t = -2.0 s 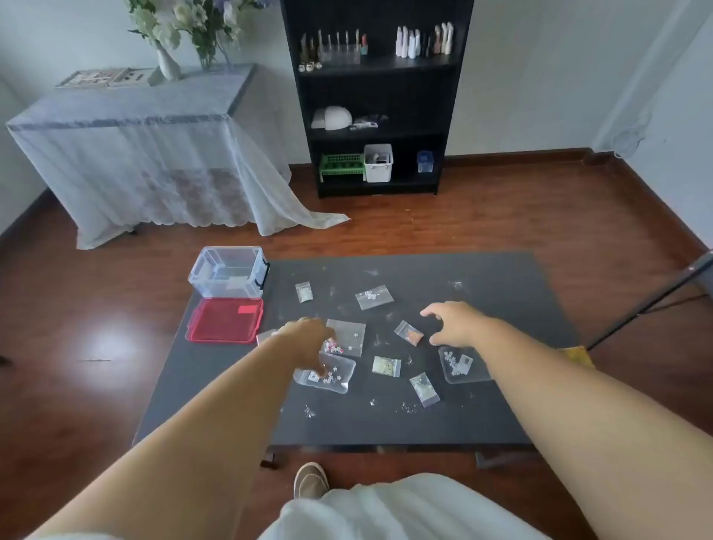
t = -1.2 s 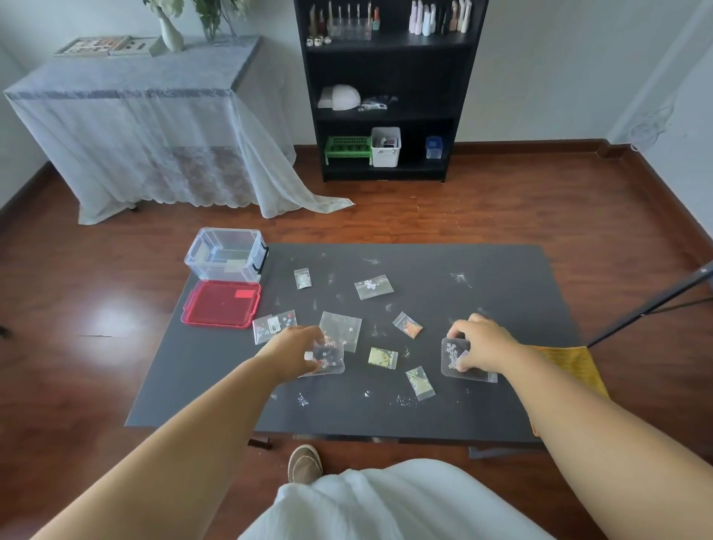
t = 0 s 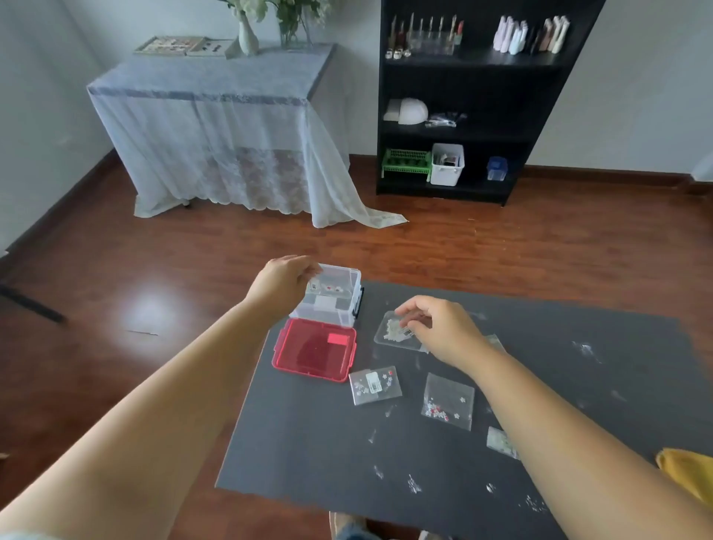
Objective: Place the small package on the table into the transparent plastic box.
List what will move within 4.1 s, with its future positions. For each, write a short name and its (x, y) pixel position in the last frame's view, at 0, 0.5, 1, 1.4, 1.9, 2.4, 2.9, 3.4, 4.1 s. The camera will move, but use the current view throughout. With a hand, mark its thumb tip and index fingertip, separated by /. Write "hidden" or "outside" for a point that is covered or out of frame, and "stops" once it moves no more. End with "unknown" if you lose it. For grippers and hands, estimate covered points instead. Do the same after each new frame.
long clear packet of colored beads: (322, 287) (331, 301) hidden hidden hidden hidden hidden hidden hidden
large clear packet of white beads: (401, 332) (357, 280) (320, 289) (326, 299) (326, 299) (326, 299) (326, 299) hidden hidden
clear bead packet with white label: (375, 385) (375, 385) (375, 385) (375, 385) (375, 385) (384, 386) (369, 361) (294, 266) hidden
square clear packet of red and blue beads: (448, 401) (448, 401) (448, 401) (448, 401) (448, 401) (442, 401) (436, 363) (317, 283) (323, 293)
left hand: (304, 273)/(315, 273) (308, 282)/(327, 278) (293, 300)/(290, 279) (293, 302)/(292, 282) (368, 394)/(369, 368) (380, 399)/(378, 366) (353, 357)/(365, 355) (277, 272)/(280, 263) (292, 268)/(304, 265)
right hand: (415, 321)/(396, 316) (371, 273)/(357, 264) (331, 270)/(317, 267) (331, 281)/(318, 275) (443, 381)/(434, 361) (440, 412)/(433, 374) (449, 356)/(429, 357) (341, 272)/(327, 270) (357, 284)/(346, 267)

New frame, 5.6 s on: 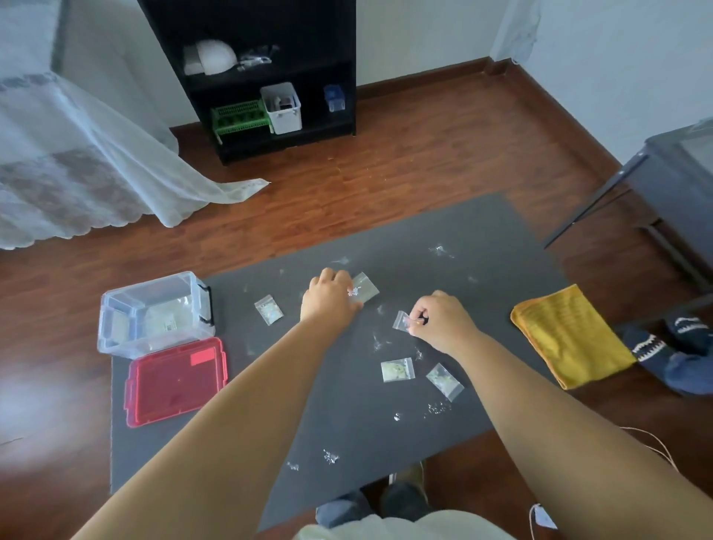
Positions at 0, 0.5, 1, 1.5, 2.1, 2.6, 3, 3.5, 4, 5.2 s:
medium clear packet of white pieces: (360, 289) (330, 291) (136, 282) hidden hidden hidden hidden hidden hidden hidden
small packet of orange pieces: (404, 322) (383, 312) (216, 292) hidden hidden hidden hidden hidden hidden hidden
small packet of white pieces: (269, 310) (269, 310) (269, 310) (269, 310) (269, 310) (269, 310) (270, 320) (341, 323) (381, 379) (165, 341)
small packet of yellow-green pieces: (398, 370) (398, 370) (398, 370) (398, 370) (398, 370) (398, 370) (394, 371) (443, 364) (438, 373) (245, 324)
small packet of pale green pieces: (444, 382) (444, 382) (444, 382) (444, 382) (444, 382) (444, 382) (444, 382) (444, 382) (449, 388) (256, 323)
left hand: (357, 302)/(348, 288) (327, 301)/(321, 304) (118, 298)/(124, 283) (123, 319)/(152, 303) (190, 305)/(204, 286) (256, 318)/(286, 300) (263, 315)/(268, 310) (336, 322)/(342, 317) (378, 379)/(382, 371) (160, 349)/(166, 348)
right hand: (419, 327)/(416, 330) (392, 319)/(393, 318) (232, 294)/(228, 299) (162, 309)/(165, 311) (268, 283)/(254, 280) (376, 352)/(359, 335) (403, 374)/(397, 370) (440, 375)/(444, 365) (445, 390)/(450, 377) (258, 328)/(259, 336)

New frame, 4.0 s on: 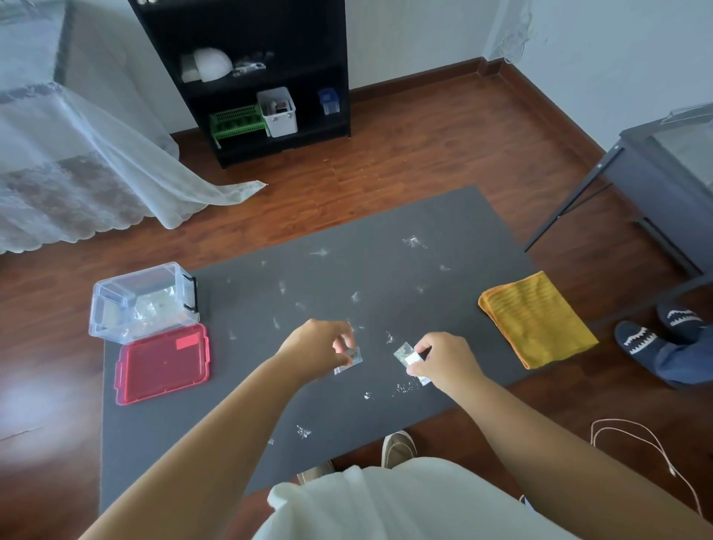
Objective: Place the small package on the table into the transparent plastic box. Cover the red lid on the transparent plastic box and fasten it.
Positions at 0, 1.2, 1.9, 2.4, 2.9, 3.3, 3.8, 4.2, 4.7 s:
small packet of white pieces: (349, 359) (144, 323) hidden hidden hidden hidden hidden hidden hidden
small packet of yellow-green pieces: (407, 355) (222, 308) hidden hidden hidden hidden hidden hidden hidden
small packet of pale green pieces: (420, 371) (235, 309) hidden hidden hidden hidden hidden hidden hidden
red plastic lid: (163, 363) (163, 363) (163, 363) (159, 364) (153, 361) (111, 316) (125, 294) (128, 295) (133, 299)
left hand: (346, 359)/(350, 351) (143, 330)/(148, 328) (112, 309)/(119, 295) (114, 373)/(112, 365) (98, 394)/(90, 384) (48, 351)/(58, 333) (75, 314)/(83, 306) (79, 315)/(83, 306) (84, 323)/(92, 320)
right hand: (412, 370)/(419, 359) (233, 312)/(234, 318) (149, 305)/(136, 287) (196, 344)/(204, 337) (212, 342)/(203, 346) (170, 307)/(176, 292) (166, 278)/(178, 266) (171, 280)/(176, 269) (173, 283)/(179, 275)

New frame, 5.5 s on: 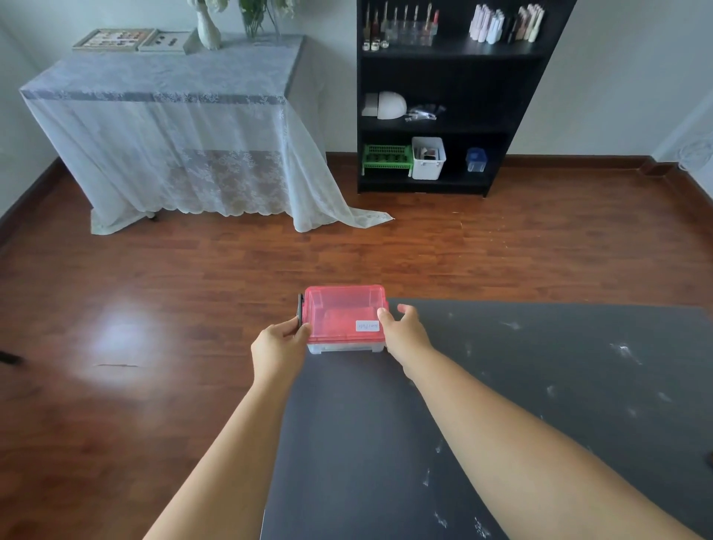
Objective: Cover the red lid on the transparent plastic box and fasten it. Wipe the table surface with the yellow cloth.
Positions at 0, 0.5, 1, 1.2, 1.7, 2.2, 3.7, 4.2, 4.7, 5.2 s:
yellow cloth: hidden hidden hidden hidden outside outside (560, 486) (462, 489) (344, 493) (314, 440)
left hand: (304, 326)/(313, 329) (304, 325)/(316, 318) (304, 323)/(315, 322) (301, 321)/(309, 309) (430, 435)/(437, 418) (562, 489)/(549, 456) (470, 510)/(440, 464) (347, 509)/(318, 470) (284, 507)/(272, 469) (262, 490)/(245, 455)
right hand: (384, 306)/(400, 305) (383, 316)/(387, 315) (383, 314)/(393, 300) (382, 314)/(389, 298) (504, 394)/(490, 382) outside outside/(560, 485) outside/(438, 529) outside (276, 474)/(261, 445)

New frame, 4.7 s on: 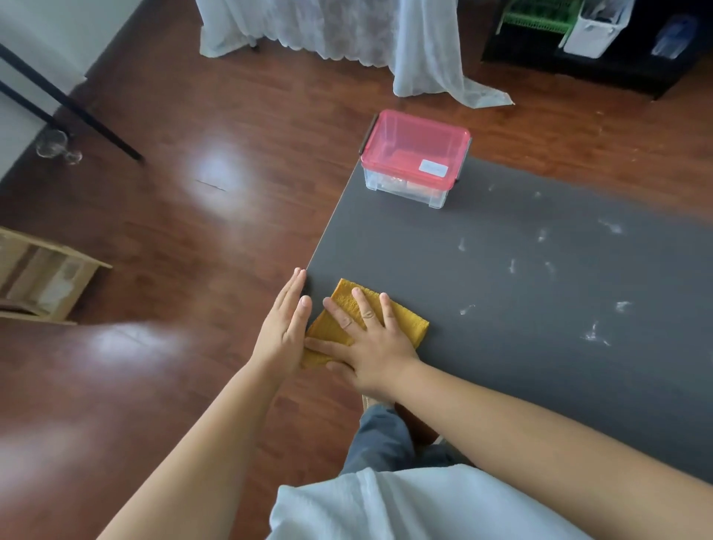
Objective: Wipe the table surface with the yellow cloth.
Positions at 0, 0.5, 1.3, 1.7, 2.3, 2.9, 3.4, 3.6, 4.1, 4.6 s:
yellow cloth: (363, 325) (350, 276) (493, 310) (395, 264) (341, 331) (456, 321) (501, 235) (510, 212) (611, 238) (700, 279)
left hand: (306, 296)/(305, 271) (291, 276)/(285, 250) (305, 273)/(307, 251) (262, 287)/(275, 266) (259, 285)/(272, 265) (397, 302)/(398, 276) (433, 286)/(431, 260) (440, 285)/(437, 259) (479, 292)/(475, 263) (504, 294)/(497, 266)
right hand: (324, 359)/(305, 333) (307, 274)/(301, 251) (461, 297)/(465, 266) (356, 259)/(358, 230) (307, 360)/(285, 335) (421, 325)/(410, 295) (476, 226)/(468, 201) (486, 202)/(481, 180) (594, 221)/(598, 197) (704, 261)/(711, 235)

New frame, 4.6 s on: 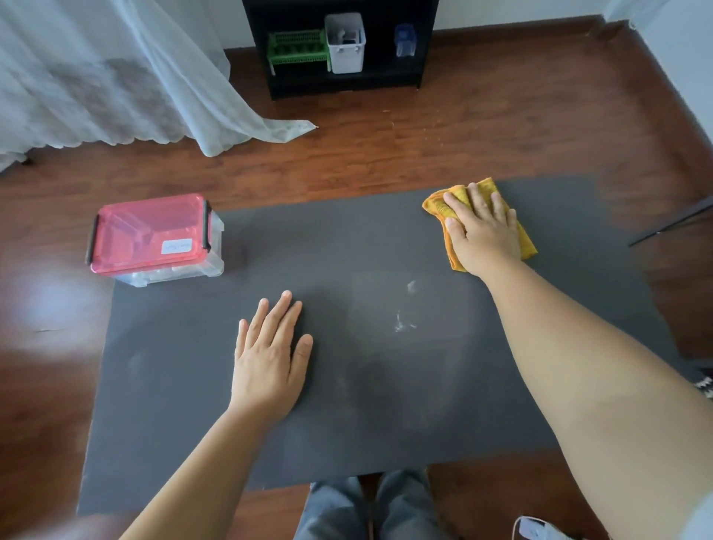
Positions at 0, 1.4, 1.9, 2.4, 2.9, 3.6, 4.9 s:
yellow cloth: (479, 223) (474, 276) (365, 349) (558, 328) (619, 382) (278, 426) (244, 339)
left hand: (303, 334)/(297, 305) (315, 374)/(297, 337) (313, 372)/(295, 335) (313, 373)/(294, 338) (247, 425)/(225, 390) (113, 483)/(87, 450) (98, 446)/(89, 407)
right hand: (453, 219)/(450, 196) (442, 270)/(446, 242) (329, 364)/(321, 326) (528, 330)/(516, 298) (585, 366)/(599, 336) (247, 475)/(232, 424) (214, 351)/(204, 319)

